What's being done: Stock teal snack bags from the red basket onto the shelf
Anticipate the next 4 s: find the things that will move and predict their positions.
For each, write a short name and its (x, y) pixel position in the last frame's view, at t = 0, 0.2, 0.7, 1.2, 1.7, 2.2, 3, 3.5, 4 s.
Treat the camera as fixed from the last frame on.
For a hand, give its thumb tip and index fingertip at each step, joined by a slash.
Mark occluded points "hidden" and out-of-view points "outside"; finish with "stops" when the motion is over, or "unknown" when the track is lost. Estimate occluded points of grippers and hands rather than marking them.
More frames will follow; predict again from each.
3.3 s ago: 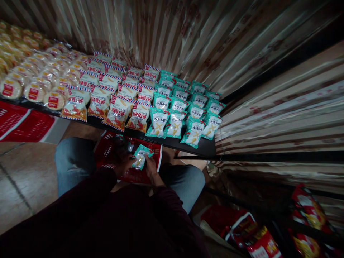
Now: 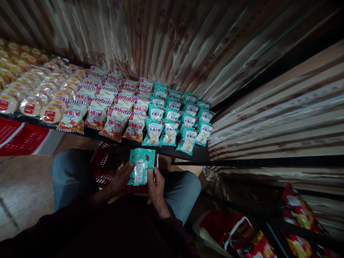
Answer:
teal snack bag: (141, 167) (148, 164) (163, 150) (177, 154) (180, 154) (203, 155) (203, 145) (204, 144) (204, 143)
left hand: (136, 166)/(136, 163) (149, 171)/(146, 164) (162, 159)/(163, 153) (171, 160)/(171, 149) (184, 147)/(181, 152) (199, 153)/(197, 147) (205, 159)/(200, 146) unknown
right hand: (149, 171)/(146, 175) (156, 169)/(152, 172) (167, 168)/(172, 158) (177, 166)/(180, 156) (192, 160)/(183, 156) (217, 159)/(208, 160) (219, 149)/(218, 144) unknown

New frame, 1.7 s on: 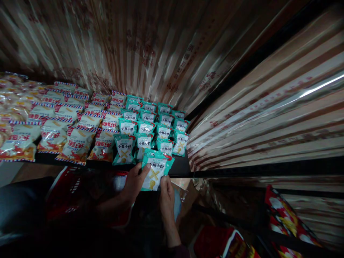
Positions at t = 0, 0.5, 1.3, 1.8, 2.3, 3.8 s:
teal snack bag: (155, 170) (182, 167) (182, 155) (182, 154) (182, 152) (182, 155)
left hand: (152, 165)/(152, 169) (173, 167)/(172, 160) (182, 172)/(177, 157) unknown
right hand: (163, 177)/(157, 172) (191, 172)/(184, 172) (193, 160)/(194, 154) unknown

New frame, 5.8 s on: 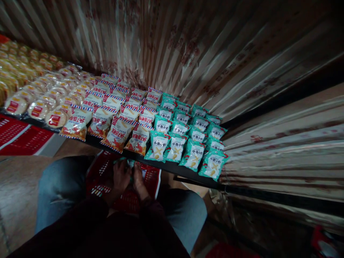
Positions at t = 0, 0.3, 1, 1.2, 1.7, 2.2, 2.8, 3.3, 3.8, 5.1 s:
teal snack bag: (128, 164) (127, 171) (129, 182) (130, 185) (133, 187) (144, 184) (149, 182) (131, 184) (139, 186) (219, 187)
left hand: (129, 167)/(128, 160) (127, 169)/(122, 161) (128, 169)/(125, 170) (128, 171)/(125, 172) (133, 170)/(131, 173) (143, 180)/(139, 174) (144, 197)/(142, 182) (132, 183)/(131, 181) (139, 188)/(136, 179) (209, 209)/(215, 191)
right hand: (134, 161)/(132, 161) (135, 162)/(132, 162) (134, 175)/(131, 171) (136, 174)/(132, 173) (137, 186)/(137, 178) (149, 185)/(147, 176) (149, 190)/(154, 177) (144, 192)/(147, 179) (148, 192)/(149, 183) (221, 194)/(220, 183)

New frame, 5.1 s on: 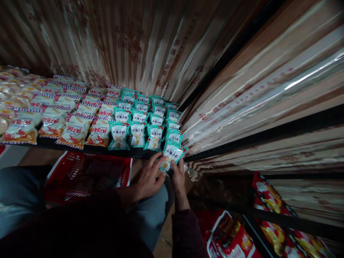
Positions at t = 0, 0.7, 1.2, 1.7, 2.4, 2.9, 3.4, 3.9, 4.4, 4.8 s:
teal snack bag: (171, 156) (179, 144) (179, 144) (179, 142) (178, 141) (177, 141) stops
left hand: (162, 174)/(166, 159) (173, 161)/(175, 149) (170, 158)/(171, 145) (171, 154)/(168, 142) (175, 149)/(169, 139) (175, 150)/(169, 140) (169, 159)/(172, 145) (166, 162)/(170, 149) (163, 165)/(169, 152) (163, 168)/(171, 153)
right hand: (173, 161)/(176, 154) (180, 149)/(180, 145) (182, 147)/(179, 147) (182, 146)/(183, 143) (178, 146)/(185, 141) (177, 144)/(186, 140) (178, 147)/(187, 141) (173, 147)/(176, 138) (172, 147)/(177, 138) (173, 149)/(180, 141)

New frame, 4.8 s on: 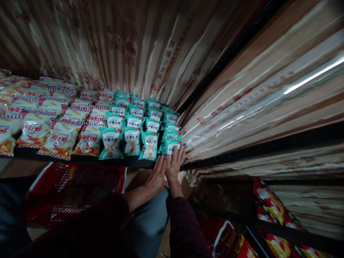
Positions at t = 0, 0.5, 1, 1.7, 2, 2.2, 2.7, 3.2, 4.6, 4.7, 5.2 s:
teal snack bag: (171, 148) (171, 152) (169, 155) stops
left hand: (159, 177)/(167, 160) (159, 177)/(165, 164) (144, 171)/(149, 159) (146, 165)/(151, 155) (146, 165)/(150, 155) (143, 167)/(150, 157) (122, 185)/(132, 174) (136, 164)/(138, 150) (118, 156)/(121, 144) stops
right hand: (170, 157)/(177, 147) (168, 164)/(171, 153) (152, 157)/(154, 149) (152, 156)/(155, 146) (151, 156)/(155, 146) (150, 159)/(153, 147) (137, 174)/(134, 163) (162, 156)/(170, 148) stops

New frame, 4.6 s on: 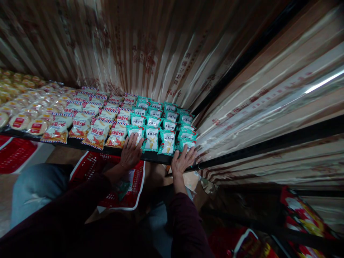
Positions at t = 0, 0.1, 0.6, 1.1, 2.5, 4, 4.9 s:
left hand: (141, 150)/(143, 139) (140, 150)/(143, 139) (140, 148)/(144, 139) (151, 150)/(156, 142) (159, 156)/(163, 147) (164, 156)/(172, 147) (179, 161)/(185, 152)
right hand: (178, 151)/(186, 145) (178, 152)/(188, 146) (178, 152)/(187, 146) (181, 153)/(190, 147) (184, 151)/(194, 146) (186, 149)/(192, 146) (190, 153)/(198, 149)

